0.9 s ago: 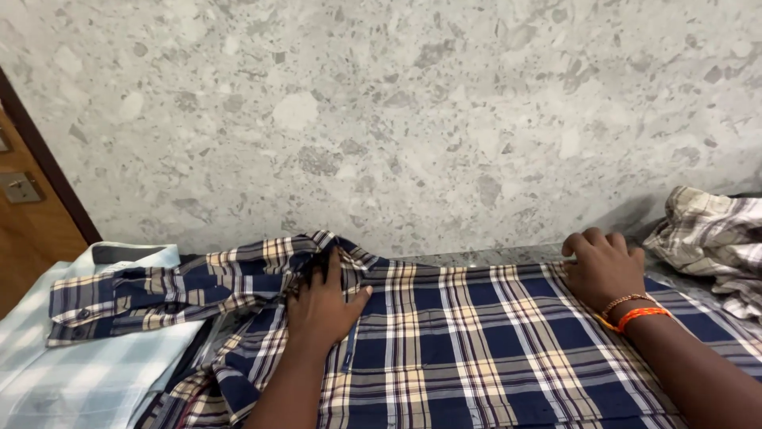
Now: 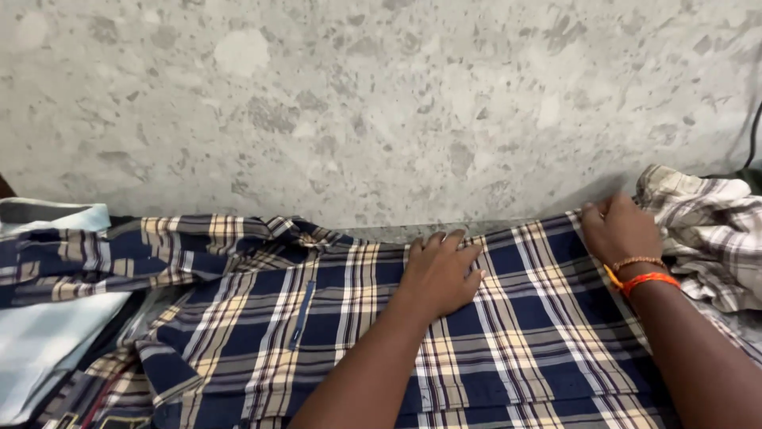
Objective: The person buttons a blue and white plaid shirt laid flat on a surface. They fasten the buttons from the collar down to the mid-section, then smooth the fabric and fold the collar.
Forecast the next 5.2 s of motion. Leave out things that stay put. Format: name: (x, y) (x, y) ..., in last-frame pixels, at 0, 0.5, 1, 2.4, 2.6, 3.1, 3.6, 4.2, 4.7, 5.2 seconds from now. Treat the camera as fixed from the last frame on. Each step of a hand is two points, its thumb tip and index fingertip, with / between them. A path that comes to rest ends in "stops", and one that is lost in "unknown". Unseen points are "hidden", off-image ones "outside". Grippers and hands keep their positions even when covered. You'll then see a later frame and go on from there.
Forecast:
navy blue plaid shirt: (375, 334) (366, 322) (374, 315) (371, 317) (372, 318) (374, 314) (376, 318) (371, 325) (373, 323) (375, 319)
left hand: (480, 273)/(477, 247) (470, 259)/(471, 219) (433, 211)/(423, 228) (409, 242)/(417, 223) (414, 246)/(421, 227) (434, 245)/(425, 237) (436, 241)/(428, 241) (417, 249)/(419, 237) (428, 242)/(420, 232) (451, 239)/(445, 237)
right hand: (587, 204)/(606, 211) (571, 232)/(562, 212) (566, 215)/(564, 197) (560, 221)/(553, 212) (560, 225)/(553, 216) (555, 228)/(561, 204) (466, 342)/(470, 305) (447, 417)/(461, 397) (453, 404)/(438, 393) (516, 390)/(502, 375)

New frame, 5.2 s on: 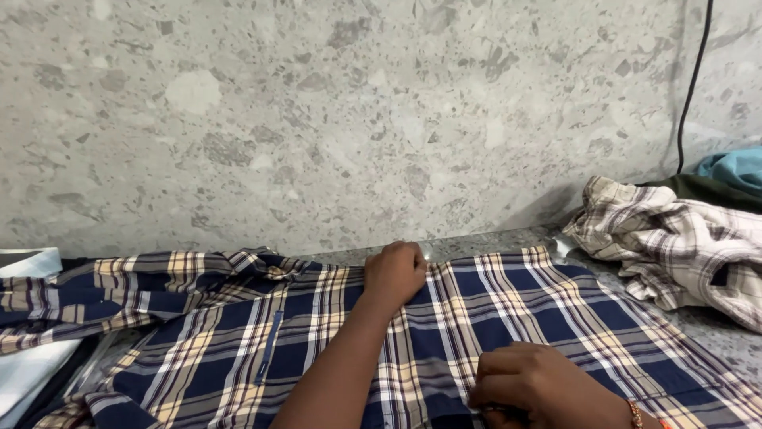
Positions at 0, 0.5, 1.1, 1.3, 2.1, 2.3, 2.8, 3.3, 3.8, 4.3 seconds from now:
navy blue plaid shirt: (350, 355) (351, 353) (351, 353) (353, 353) (357, 357) (359, 356) (358, 356) (368, 359) stops
left hand: (423, 265)/(418, 264) (443, 264)/(440, 261) (451, 267)/(444, 262) (450, 265)/(444, 263) (470, 265)/(461, 255) (485, 269)/(479, 260) (505, 260)/(487, 251) (542, 250)/(523, 247) (550, 246)/(532, 234) (552, 251)/(550, 236)
right hand: (493, 418)/(479, 404) (529, 416)/(505, 388) (519, 404)/(499, 383) (528, 414)/(508, 390) (581, 391)/(561, 372) (582, 388)/(565, 372) (598, 378)/(580, 360) (681, 357)/(659, 337) (709, 375)/(700, 357) (737, 381)/(714, 350)

